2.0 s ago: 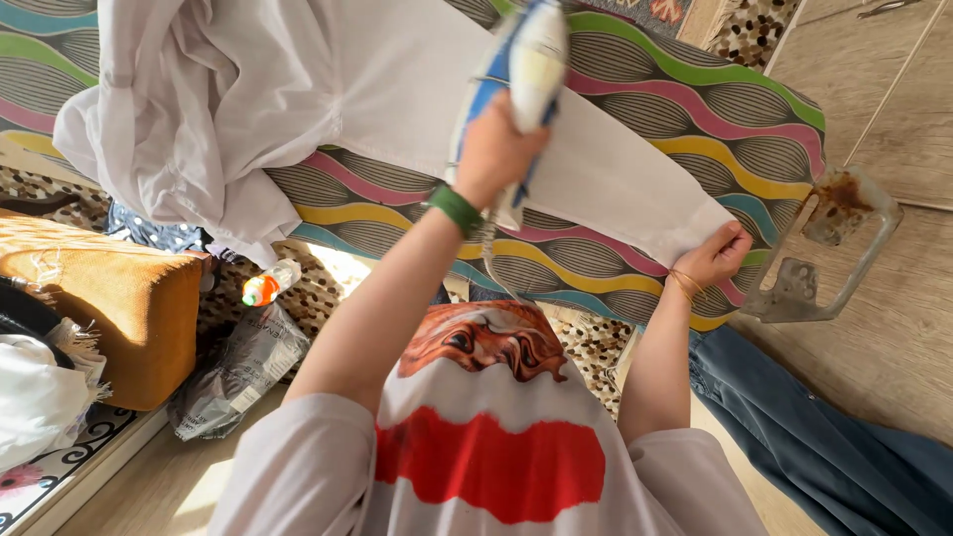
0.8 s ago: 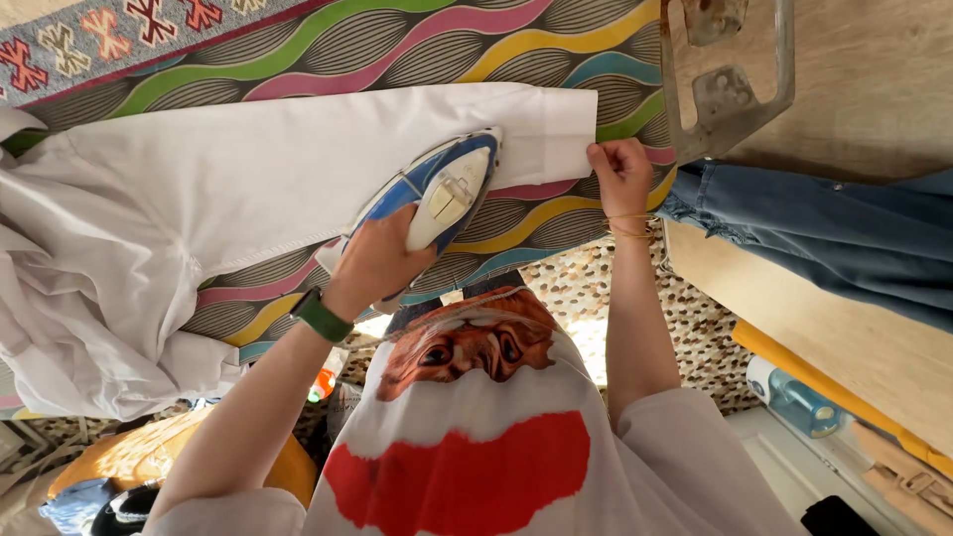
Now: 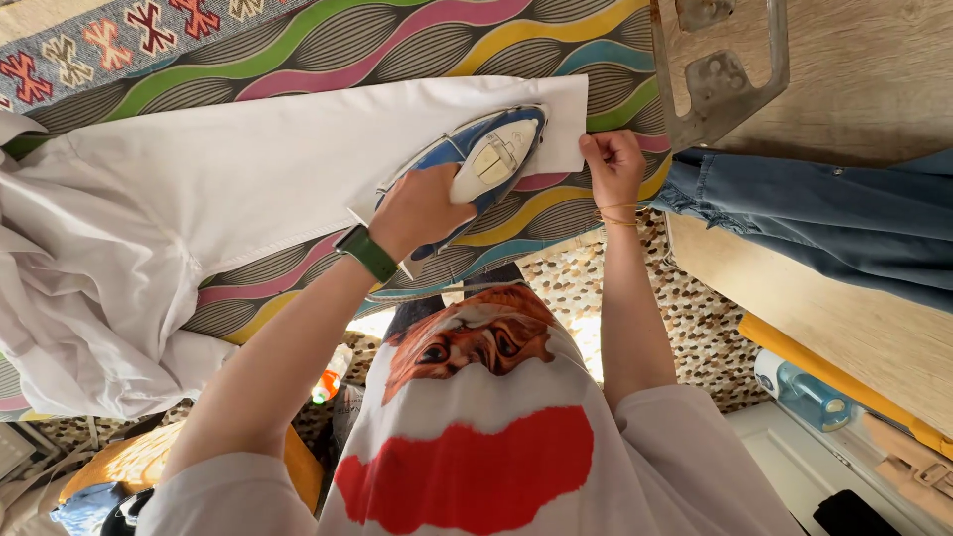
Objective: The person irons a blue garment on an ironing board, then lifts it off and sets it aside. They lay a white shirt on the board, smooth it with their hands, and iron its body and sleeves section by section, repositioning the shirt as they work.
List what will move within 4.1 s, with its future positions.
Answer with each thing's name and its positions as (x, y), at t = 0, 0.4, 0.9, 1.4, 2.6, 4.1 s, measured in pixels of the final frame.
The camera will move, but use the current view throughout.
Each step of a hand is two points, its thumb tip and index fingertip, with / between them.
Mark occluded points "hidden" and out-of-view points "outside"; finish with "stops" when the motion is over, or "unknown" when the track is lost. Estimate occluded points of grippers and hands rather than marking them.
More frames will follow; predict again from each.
blue and white steam iron: (454, 179) (449, 178) (417, 202) (423, 191) (758, 80) (706, 76)
left hand: (468, 214)/(457, 192) (463, 214)/(449, 194) (432, 238)/(423, 215) (454, 267)/(427, 221) (335, 291)/(303, 281) (2, 211)/outside
right hand: (582, 138)/(590, 145) (580, 136)/(587, 142) (578, 135)/(586, 140) (522, 258)/(514, 243) (789, 77)/(829, 62) (540, 108)/(550, 65)

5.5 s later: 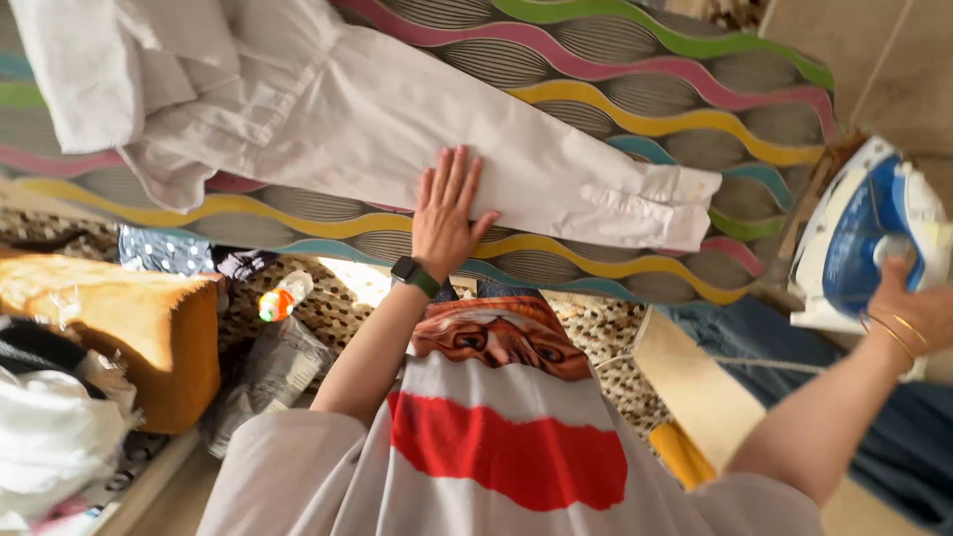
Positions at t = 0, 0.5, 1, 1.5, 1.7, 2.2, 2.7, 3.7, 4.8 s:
blue and white steam iron: (867, 241) (858, 227) (599, 215) (358, 132) (315, 126) (476, 143) (326, 114) (311, 46) (437, 89)
white long-sleeved shirt: (350, 104) (350, 104) (350, 104) (350, 104) (350, 104) (350, 104) (350, 104) (350, 104) (260, 26)
left hand: (499, 214)/(477, 156) (295, 199)/(242, 174) (192, 158)/(193, 179) (154, 194)/(160, 206) (150, 198)/(160, 209) (171, 194)/(177, 203) (170, 190)/(176, 198) outside (432, 131)/(432, 79)
right hand: (890, 277)/(928, 294) (888, 244)/(903, 253) (634, 243)/(670, 233) (391, 144)/(405, 129) (350, 133)/(362, 115) (504, 155)/(521, 135) (363, 127)/(375, 107) (299, 60)/(325, 62) (655, 166)/(685, 171)

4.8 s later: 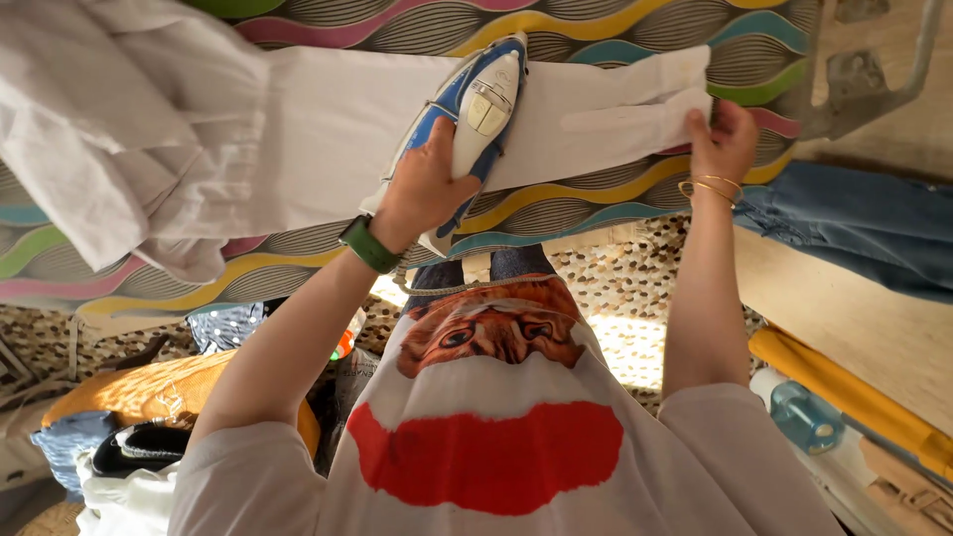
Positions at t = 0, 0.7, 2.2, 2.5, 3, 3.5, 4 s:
blue and white steam iron: (459, 137) (494, 167) (504, 177) (548, 164) (432, 201) (444, 157) (557, 96)
white long-sleeved shirt: (268, 141) (293, 130) (350, 121) (350, 121) (342, 123) (337, 129) (364, 97)
left hand: (468, 179)/(449, 129) (492, 211)/(485, 176) (494, 216)/(489, 187) (541, 205)/(537, 174) (428, 237)/(411, 206) (439, 192)/(418, 163) (548, 129)/(539, 94)
right hand: (695, 111)/(729, 102) (690, 134)/(693, 131) (685, 136)/(689, 128) (683, 133)/(688, 126) (695, 82)/(704, 71) (693, 79)/(701, 82) (708, 94)/(712, 100)

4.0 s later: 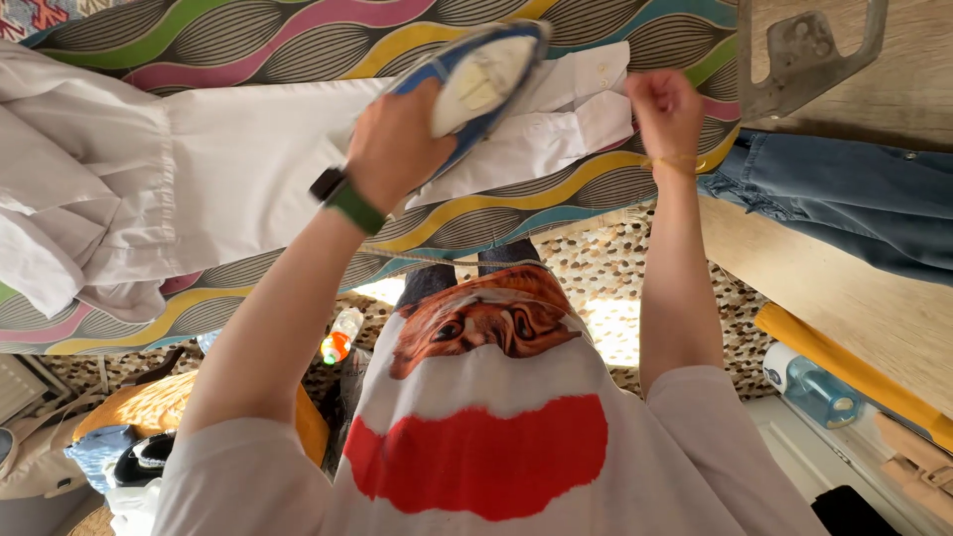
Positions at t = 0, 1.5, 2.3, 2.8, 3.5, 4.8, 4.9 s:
blue and white steam iron: (451, 104) (247, 279) (254, 245) (395, 256) (429, 214) (429, 245) (447, 227)
white long-sleeved shirt: (186, 171) (186, 171) (186, 171) (257, 172) (293, 171) (304, 154) (304, 152)
left hand: (447, 140)/(432, 104) (280, 322)/(261, 323) (291, 296)/(266, 292) (428, 297)/(401, 285) (458, 239)/(434, 226) (455, 280)/(431, 268) (470, 261)/(448, 248)
right hand: (636, 76)/(644, 81) outside (449, 99)/(479, 67) (465, 66)/(485, 61) (491, 61)/(504, 45) (539, 98)/(544, 98) (559, 81)/(563, 84)

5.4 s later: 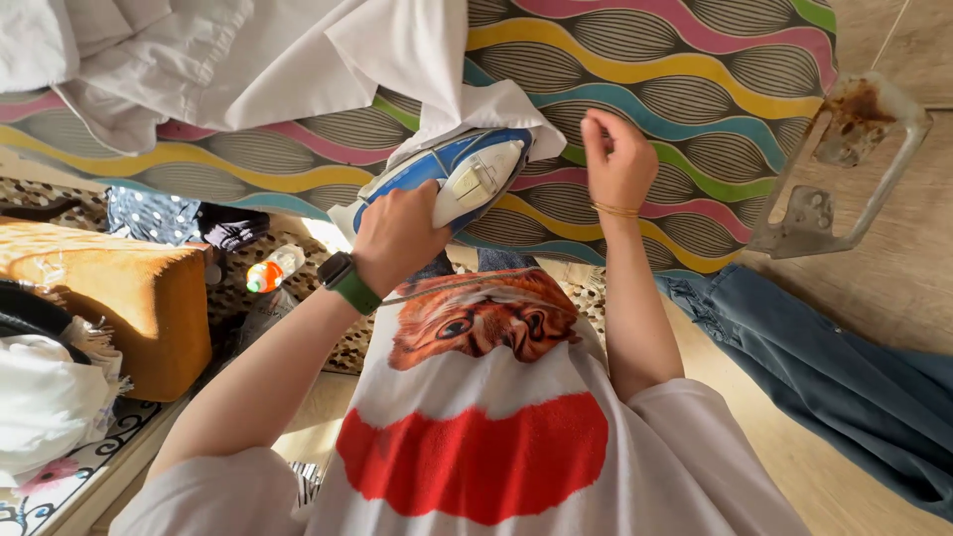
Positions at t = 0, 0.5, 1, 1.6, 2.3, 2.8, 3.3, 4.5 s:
blue and white steam iron: (439, 185) (491, 160) (427, 189) (376, 216) (274, 235) (271, 209) (263, 221) (347, 241)
white long-sleeved shirt: (276, 60) (276, 60) (276, 60) (276, 60) (240, 69) (202, 55) (198, 72) (205, 76)
left hand: (446, 225)/(434, 204) (489, 196)/(476, 173) (425, 228)/(413, 207) (371, 255)/(360, 236) (266, 298)/(247, 260) (244, 267)/(234, 238) (243, 281)/(230, 248) (336, 299)/(323, 263)
right hand: (586, 119)/(592, 112) (633, 168)/(649, 153) (625, 167)/(643, 151) (624, 166)/(641, 151) (624, 83)/(633, 79) (455, 254)/(470, 240) (562, 111)/(575, 115) (561, 127)/(590, 119)

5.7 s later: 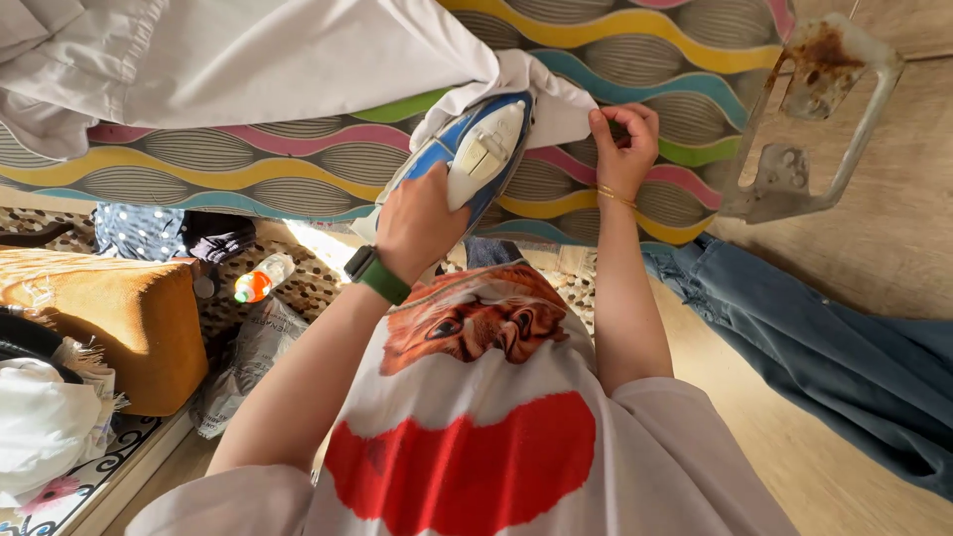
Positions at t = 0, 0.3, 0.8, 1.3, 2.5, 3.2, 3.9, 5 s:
blue and white steam iron: (459, 167) (402, 217) (452, 178) (459, 173) (458, 171) (338, 245) (638, 170) (813, 158)
white long-sleeved shirt: (231, 60) (235, 57) (241, 65) (223, 58) (223, 58) (223, 58) (223, 58) (197, 47)
left hand: (462, 209)/(441, 193) (406, 259)/(387, 239) (453, 218)/(437, 202) (459, 209)/(445, 189) (459, 201)/(449, 184) (332, 300)/(317, 268) (616, 290)/(628, 227) (370, 7)/outside
right hand: (593, 114)/(604, 116) (592, 114)/(603, 115) (593, 116)/(603, 116) (647, 123)/(636, 115) (657, 123)/(632, 114) (468, 196)/(486, 137) (625, 236)/(627, 221) (592, 151)/(594, 165)

